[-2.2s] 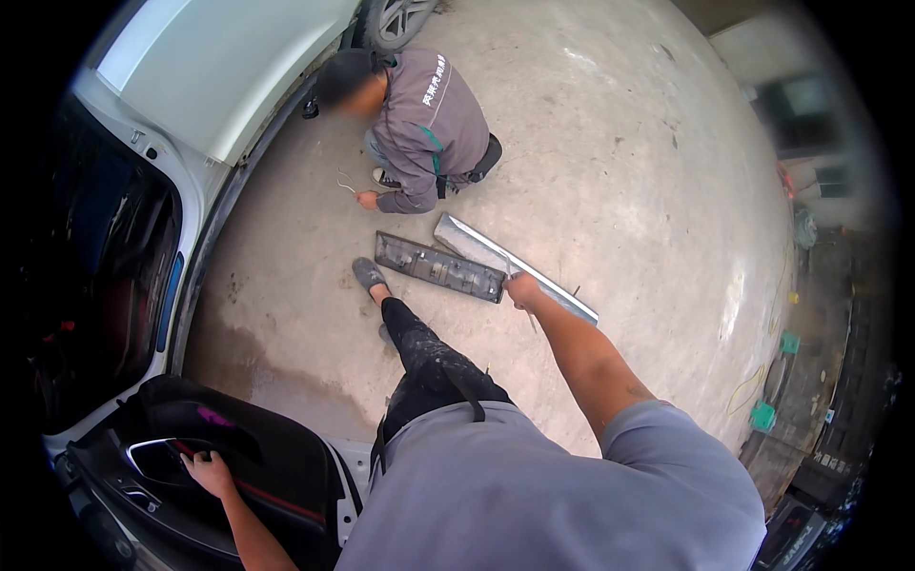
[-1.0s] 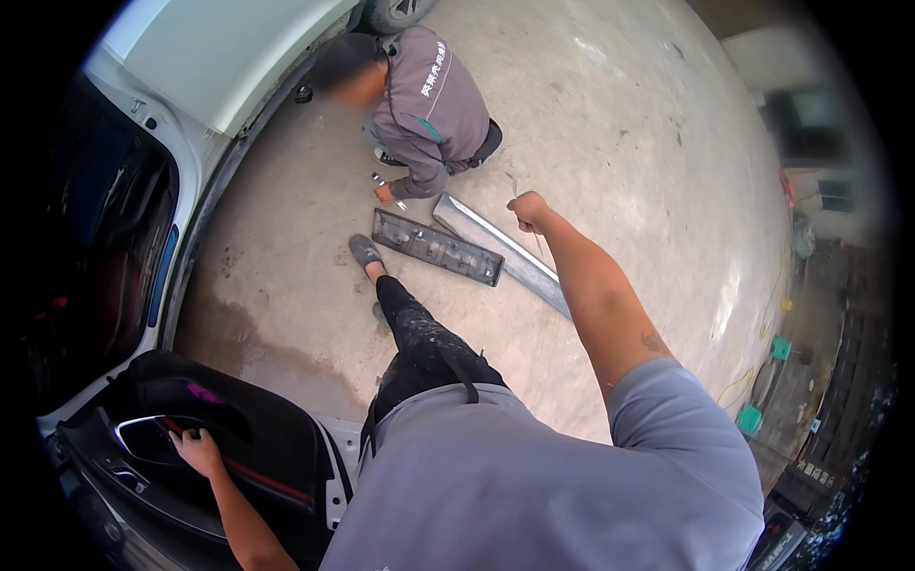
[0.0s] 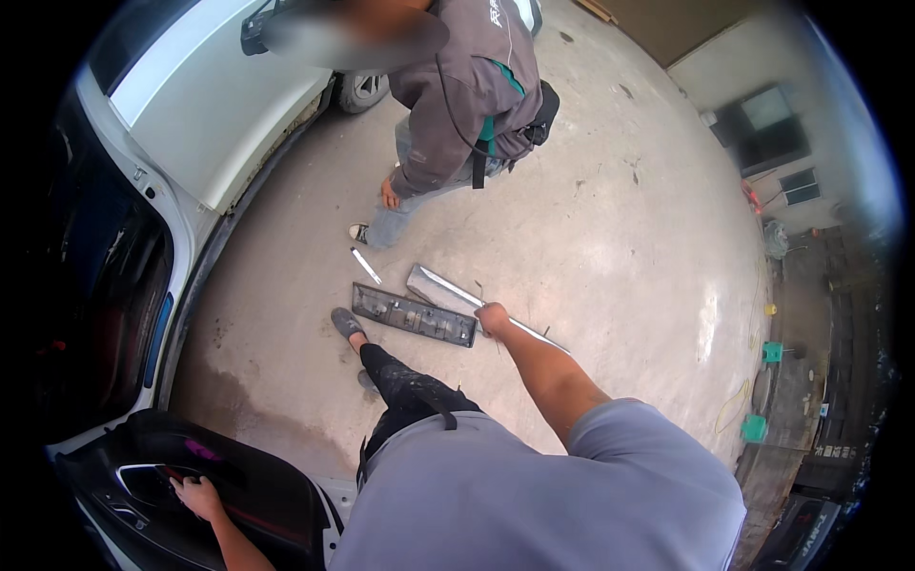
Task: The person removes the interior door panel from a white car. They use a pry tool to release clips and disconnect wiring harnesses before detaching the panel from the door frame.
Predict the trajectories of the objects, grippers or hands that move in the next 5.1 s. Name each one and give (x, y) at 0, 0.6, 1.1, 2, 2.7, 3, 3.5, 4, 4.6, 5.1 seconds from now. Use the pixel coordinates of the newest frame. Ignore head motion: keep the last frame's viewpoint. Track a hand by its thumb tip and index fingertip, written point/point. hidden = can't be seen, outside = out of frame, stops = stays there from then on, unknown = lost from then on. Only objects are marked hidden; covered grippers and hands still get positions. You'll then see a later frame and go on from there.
metal pry tool: (488, 315) (565, 325) (583, 173) (566, 165) (590, 146) (583, 111) (580, 104) (593, 134) (560, 183) (610, 216)
left hand: (199, 480)/(192, 480) (219, 478)/(204, 480) (515, 273)/(505, 262) (554, 154)/(554, 142) (579, 137)/(580, 129) (584, 119)/(581, 117) (585, 118)/(578, 115) (578, 105)/(579, 106) (595, 110)/(596, 108) (556, 244)/(542, 253)
right hand: (476, 313)/(480, 318) (556, 310)/(556, 320) (577, 168)/(576, 173) (565, 163)/(563, 166) (589, 145)/(588, 145) (583, 109)/(580, 115) (581, 100)/(575, 109) (592, 129)/(589, 136) (564, 184)/(556, 186) (603, 210)/(603, 215)

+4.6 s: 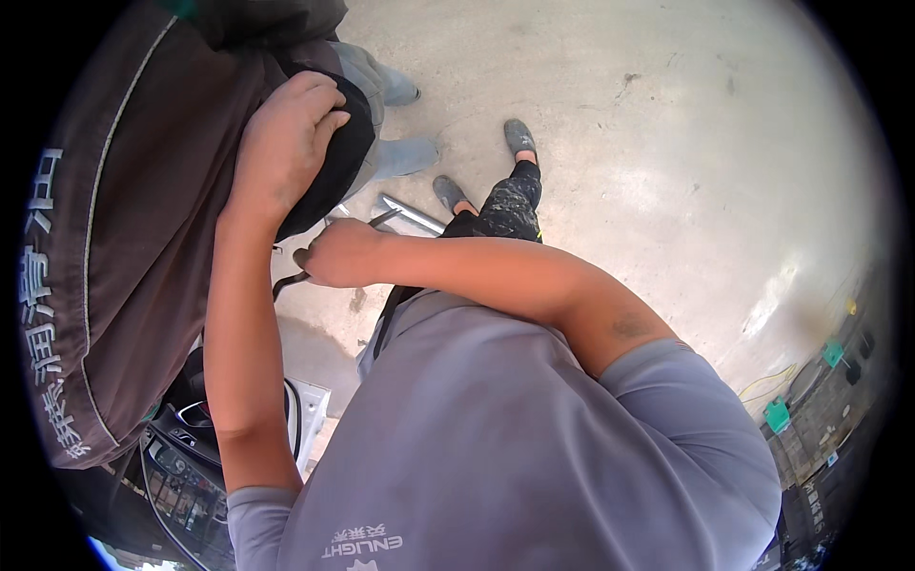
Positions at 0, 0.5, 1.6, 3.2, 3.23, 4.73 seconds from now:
metal pry tool: (335, 254) (550, 213) outside hidden hidden hidden
left hand: (330, 119)/(334, 107) (437, 256)/(429, 258) (506, 12)/(495, 22) unknown
right hand: (329, 266)/(332, 259) (530, 206)/(546, 203) outside unknown

